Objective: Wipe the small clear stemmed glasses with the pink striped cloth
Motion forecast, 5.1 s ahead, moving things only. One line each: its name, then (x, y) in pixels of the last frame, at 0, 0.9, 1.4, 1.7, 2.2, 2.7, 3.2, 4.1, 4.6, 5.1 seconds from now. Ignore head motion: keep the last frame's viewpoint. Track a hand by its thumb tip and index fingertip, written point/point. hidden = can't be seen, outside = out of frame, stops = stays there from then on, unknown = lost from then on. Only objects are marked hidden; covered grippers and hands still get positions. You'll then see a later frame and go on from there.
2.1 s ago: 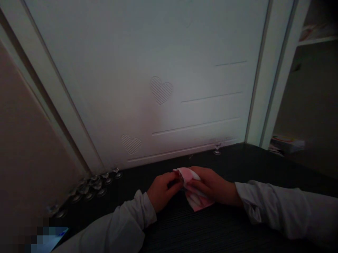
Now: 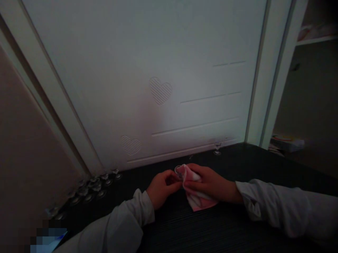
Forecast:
small clear stemmed glass: (180, 174) (183, 172) (184, 172) (184, 172) (181, 175) (179, 176) (180, 180) (174, 175) (178, 184) (179, 186)
left hand: (184, 185)/(183, 181) (184, 182)/(179, 167) (183, 179)/(183, 180) (186, 184)/(183, 180) (187, 184)/(184, 182) (183, 183)/(184, 177) (183, 183)/(183, 178) (180, 178)/(175, 172) (183, 186)/(186, 181) (186, 190)/(187, 183)
right hand: (186, 186)/(179, 173) (185, 181)/(182, 175) (185, 178)/(183, 175) (185, 178)/(183, 175) (186, 180)/(178, 179) (185, 186)/(180, 181) (187, 188)/(179, 181) (190, 177)/(183, 164) (188, 185)/(178, 177) (188, 184)/(183, 183)

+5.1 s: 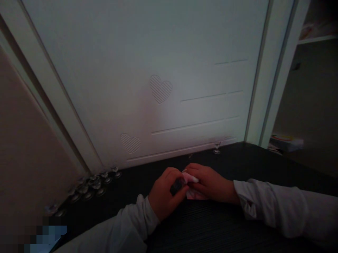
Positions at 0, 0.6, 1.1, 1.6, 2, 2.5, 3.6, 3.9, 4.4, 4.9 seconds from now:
small clear stemmed glass: (178, 184) (174, 171) (182, 181) (185, 189) (187, 191) (187, 191) (187, 188) (191, 195) stops
left hand: (185, 188)/(186, 181) (178, 172)/(175, 170) (184, 187)/(185, 177) (187, 196)/(190, 185) (187, 197)/(191, 185) (187, 198)/(191, 186) (186, 192)/(190, 184) (188, 195)/(193, 188) stops
right hand: (187, 183)/(182, 182) (188, 172)/(185, 172) (188, 170)/(185, 173) (186, 173)/(190, 180) (187, 174)/(190, 179) (187, 175)/(189, 179) (186, 172)/(188, 178) (190, 166)/(190, 181) (188, 168)/(185, 174) (188, 174)/(184, 176)

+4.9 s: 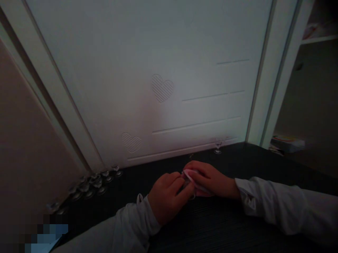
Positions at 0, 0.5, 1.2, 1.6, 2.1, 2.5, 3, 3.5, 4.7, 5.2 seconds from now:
small clear stemmed glass: (191, 193) (188, 187) (188, 188) (188, 188) (180, 180) (180, 185) (185, 190) (179, 173) (181, 175) (178, 168)
left hand: (189, 192)/(193, 185) (189, 192)/(193, 187) (192, 196)/(194, 191) (184, 190)/(190, 182) (184, 185)/(184, 177) (186, 190)/(187, 179) (182, 188)/(189, 183) (182, 178)/(182, 178) (185, 183)/(181, 191) (179, 175)/(179, 185)
right hand: (189, 174)/(185, 176) (189, 173)/(190, 176) (186, 175)/(187, 180) (187, 171)/(188, 176) (187, 174)/(189, 177) (187, 173)/(190, 179) (186, 174)/(190, 181) (187, 173)/(190, 181) (184, 179)/(182, 175) (190, 164)/(187, 166)

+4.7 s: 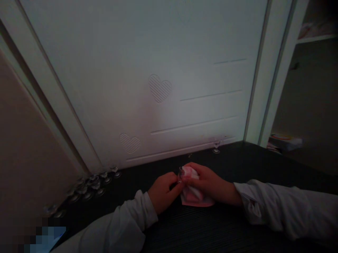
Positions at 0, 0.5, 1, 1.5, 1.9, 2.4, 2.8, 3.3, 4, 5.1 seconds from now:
small clear stemmed glass: (181, 176) (177, 169) (181, 174) (176, 180) (177, 185) (179, 187) (180, 186) (179, 186) (176, 183) (177, 173)
pink and white striped cloth: (193, 189) (195, 185) (194, 179) (187, 183) (188, 185) (191, 187) (193, 187) (192, 187) (192, 187) (192, 184)
left hand: (184, 183)/(181, 191) (178, 175)/(178, 185) (179, 179)/(177, 189) (177, 182)/(175, 191) (179, 187)/(176, 192) (182, 190)/(179, 194) (182, 189)/(180, 193) (181, 188)/(179, 192) (181, 184)/(177, 192) (174, 168)/(175, 174)
right hand: (183, 180)/(181, 175) (189, 165)/(186, 167) (195, 160)/(192, 158) (187, 180)/(177, 171) (188, 187)/(178, 176) (188, 175)/(182, 176) (189, 173)/(184, 174) (187, 179)/(183, 177) (187, 184)/(182, 175) (187, 179)/(183, 169)

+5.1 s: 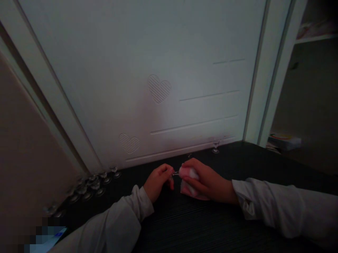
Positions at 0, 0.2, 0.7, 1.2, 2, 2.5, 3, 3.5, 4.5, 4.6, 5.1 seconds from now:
small clear stemmed glass: (176, 173) (176, 173) (177, 172) (177, 174) (180, 178) (181, 180) (178, 175) (179, 171) (176, 166) stops
left hand: (173, 167)/(174, 174) (174, 168)/(174, 173) (177, 173)/(177, 170) (176, 179)/(179, 173) (180, 176)/(180, 182) (184, 182)/(182, 182) (181, 181)/(179, 174) (175, 171)/(175, 167) (165, 162)/(169, 166) (166, 162)/(170, 167) (169, 163)/(171, 168)
right hand: (186, 179)/(182, 168) (185, 176)/(182, 169) (186, 175)/(183, 170) (185, 175)/(182, 174) (186, 179)/(185, 178) (186, 174)/(186, 178) (189, 163)/(186, 167) (190, 160)/(187, 166) (190, 160)/(187, 158) (191, 158)/(187, 159) (193, 156)/(187, 165)

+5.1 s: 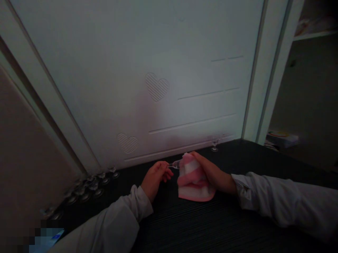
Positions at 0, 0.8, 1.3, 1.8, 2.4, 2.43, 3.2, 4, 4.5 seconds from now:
small clear stemmed glass: (174, 165) (178, 169) stops
left hand: (167, 162)/(170, 166) (171, 165)/(173, 169) (170, 164)/(173, 168) (171, 165)/(174, 169) (175, 169)/(175, 167) (175, 169)/(174, 167) (170, 163)/(173, 169) (170, 167)/(171, 165) (168, 162)/(172, 167)
right hand: (192, 154)/(185, 163) (185, 169)/(186, 172) (185, 169)/(185, 171) (185, 168)/(186, 172) (185, 167)/(189, 170) (185, 167)/(189, 170) (185, 167)/(185, 169) stops

